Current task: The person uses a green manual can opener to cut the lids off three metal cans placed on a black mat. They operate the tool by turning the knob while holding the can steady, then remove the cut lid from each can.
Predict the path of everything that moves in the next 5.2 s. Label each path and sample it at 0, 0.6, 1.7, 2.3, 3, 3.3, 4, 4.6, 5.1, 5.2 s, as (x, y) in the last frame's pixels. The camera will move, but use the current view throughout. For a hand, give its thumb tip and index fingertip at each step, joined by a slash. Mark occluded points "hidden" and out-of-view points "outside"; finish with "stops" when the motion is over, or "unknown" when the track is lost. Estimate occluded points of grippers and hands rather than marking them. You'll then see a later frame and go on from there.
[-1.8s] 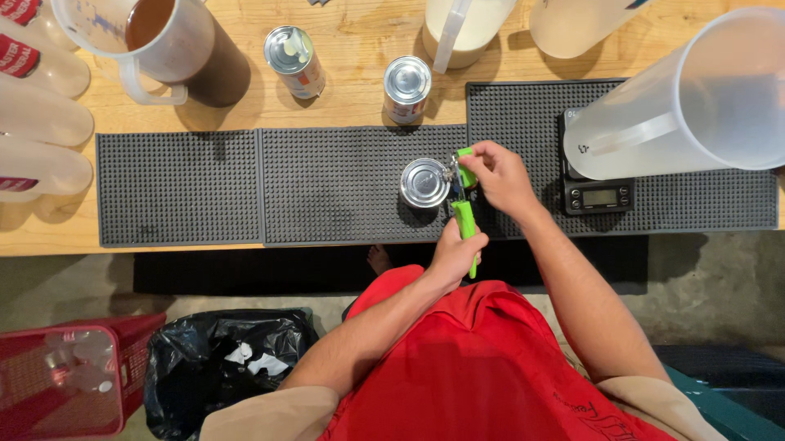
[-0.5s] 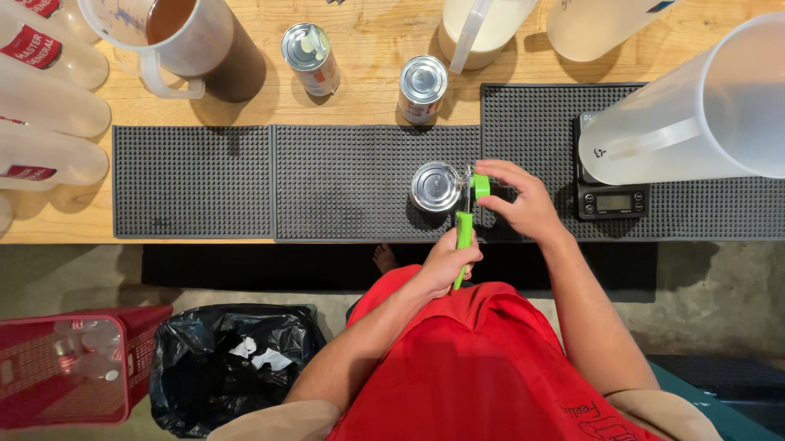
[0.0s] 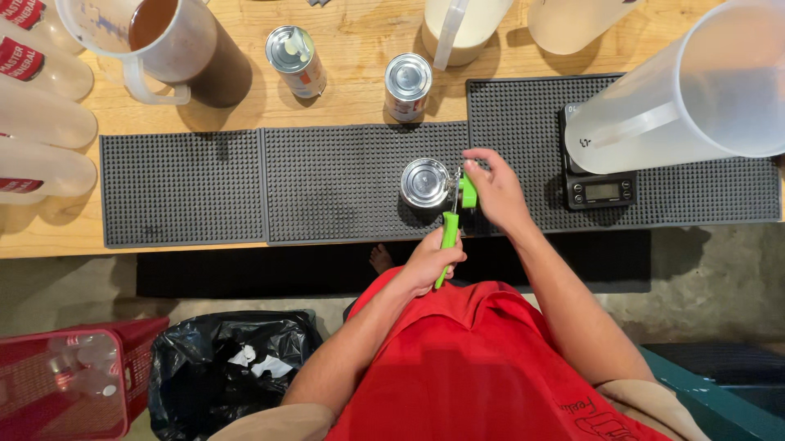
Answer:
green manual can opener: (454, 213) (445, 210) (477, 199) (484, 183) (469, 163) (450, 157) (442, 159) (436, 164) (469, 156) (463, 153)
left hand: (465, 257)/(460, 243) (458, 254)/(451, 246) (471, 231)/(461, 198) (437, 210)/(389, 163) (443, 201)/(415, 144) (438, 198)/(416, 151) (444, 196)/(420, 145) (451, 194)/(418, 153) stops
right hand: (474, 166)/(471, 155) (459, 185)/(460, 181) (466, 217)/(475, 212) (482, 211)/(499, 174) (492, 167)/(500, 152) (452, 174)/(448, 171) (475, 131)/(484, 144) (469, 134)/(476, 149) (499, 157)/(494, 131) (493, 138)/(492, 130)

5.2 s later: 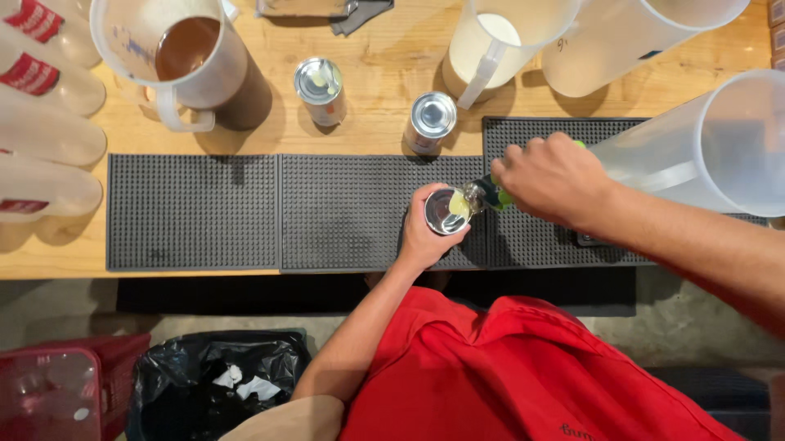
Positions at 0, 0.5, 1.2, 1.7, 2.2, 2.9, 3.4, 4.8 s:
green manual can opener: (489, 192) (502, 200) (495, 208) (492, 206) (494, 207) (496, 213) (496, 211) (467, 216)
metal milk can: (448, 211) (446, 211) (449, 214) (447, 213) (443, 214) (442, 214) (443, 212) (376, 105)
left hand: (469, 229)/(439, 187) (468, 233)/(440, 186) (463, 240)/(453, 188) (463, 236)/(453, 184) (434, 212)/(444, 183) (420, 228)/(408, 211) (434, 231)/(423, 195) (393, 129)/(353, 88)
right hand: (520, 180)/(520, 172) (518, 222)/(511, 186) (506, 224)/(500, 190) (502, 222)/(493, 187) (507, 224)/(497, 190) (504, 231)/(499, 195) (503, 230)/(498, 195) (469, 243)/(480, 209)

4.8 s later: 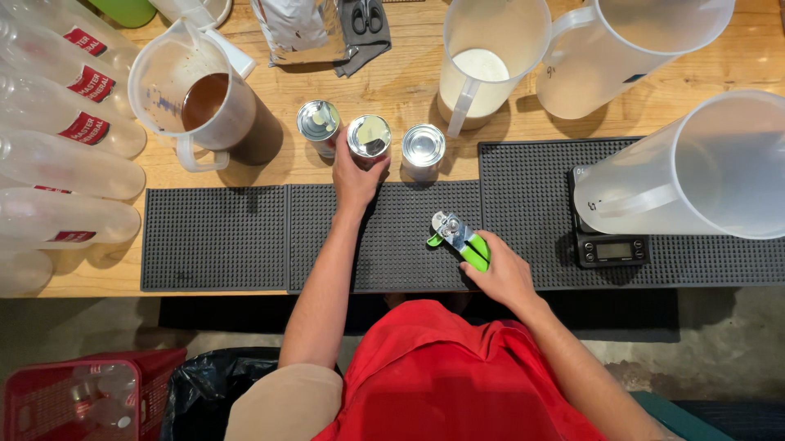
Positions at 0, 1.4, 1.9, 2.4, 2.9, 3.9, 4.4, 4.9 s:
green manual can opener: (462, 240) (482, 255) (481, 258) (482, 256) (487, 249) (489, 252) (492, 243) (490, 244)
metal milk can: (423, 152) (448, 235) stops
left hand: (387, 160)/(349, 126) (464, 254)/(433, 210) (463, 252)/(431, 211) (465, 253)/(431, 212) (447, 260)/(425, 198) (455, 262)/(423, 207) (462, 264)/(437, 215) (463, 263)/(436, 217)
right hand: (463, 266)/(476, 233) (484, 279)/(476, 238) (475, 279)/(478, 244) (468, 275)/(483, 245) (485, 270)/(485, 227) (492, 270)/(482, 241) (498, 261)/(486, 235) (494, 266)/(484, 232)

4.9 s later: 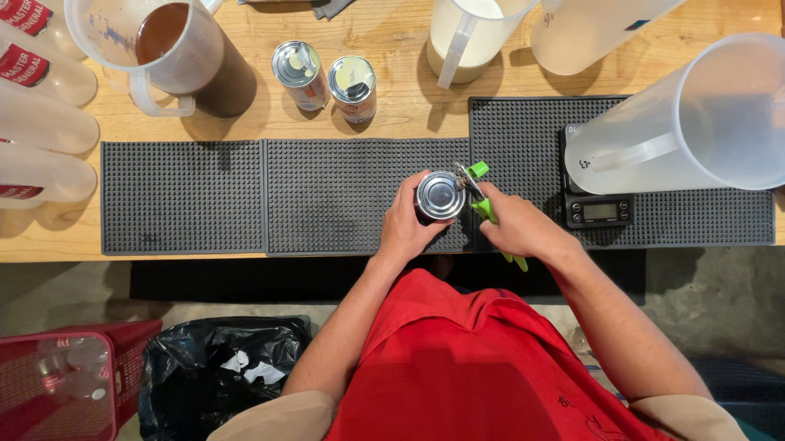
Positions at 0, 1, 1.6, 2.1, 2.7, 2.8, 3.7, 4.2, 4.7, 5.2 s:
green manual can opener: (481, 202) (480, 204) (476, 212) (478, 215) (474, 221) (473, 219) (466, 223) (463, 226) (471, 230) (490, 206)
left hand: (452, 222)/(425, 173) (452, 222)/(412, 183) (503, 239)/(493, 231) (504, 233)/(491, 235) (495, 251)/(485, 242) (493, 249)/(483, 240) (481, 254)/(474, 246) (479, 258)/(470, 248) (471, 228)/(475, 235) (496, 230)/(485, 210)
right hand: (484, 224)/(474, 190) (470, 221)/(473, 203) (479, 169)/(472, 168) (489, 201)/(484, 168) (479, 163)/(476, 164) (487, 163)/(485, 160) (482, 179)/(479, 168) (486, 178)/(486, 173) (494, 231)/(488, 223) (510, 222)/(497, 205)

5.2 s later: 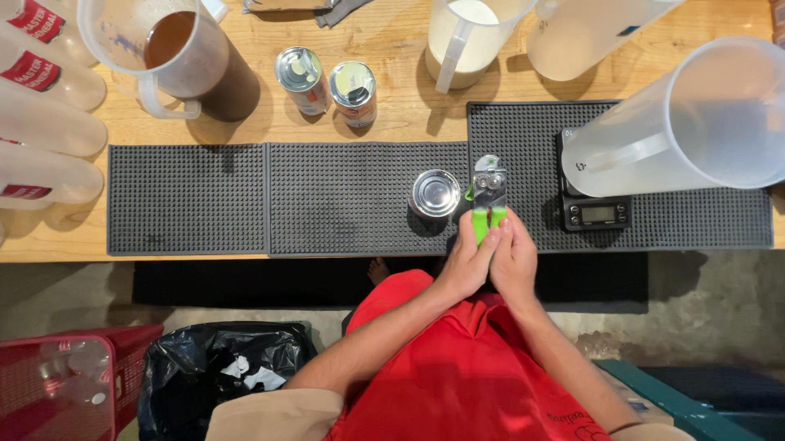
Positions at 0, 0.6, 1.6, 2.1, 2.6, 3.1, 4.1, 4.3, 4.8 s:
green manual can opener: (488, 205) (509, 192) (464, 150) (474, 174) (452, 180) (483, 176) (490, 203) (486, 205) (484, 206)
left hand: (494, 228)/(483, 208) (453, 226)/(409, 186) (453, 214)/(428, 168) (459, 215)/(434, 168) (460, 211)/(432, 169) (454, 215)/(435, 166) (446, 226)/(443, 168) (448, 225)/(444, 168) (447, 226)/(436, 162)
right hand: (508, 220)/(495, 204) (531, 219)/(523, 171) (461, 190)/(457, 188) (502, 154)/(506, 163) (487, 154)/(501, 168) (509, 189)/(505, 160) (496, 221)/(495, 186) (487, 222)/(488, 189) (483, 225)/(485, 190)

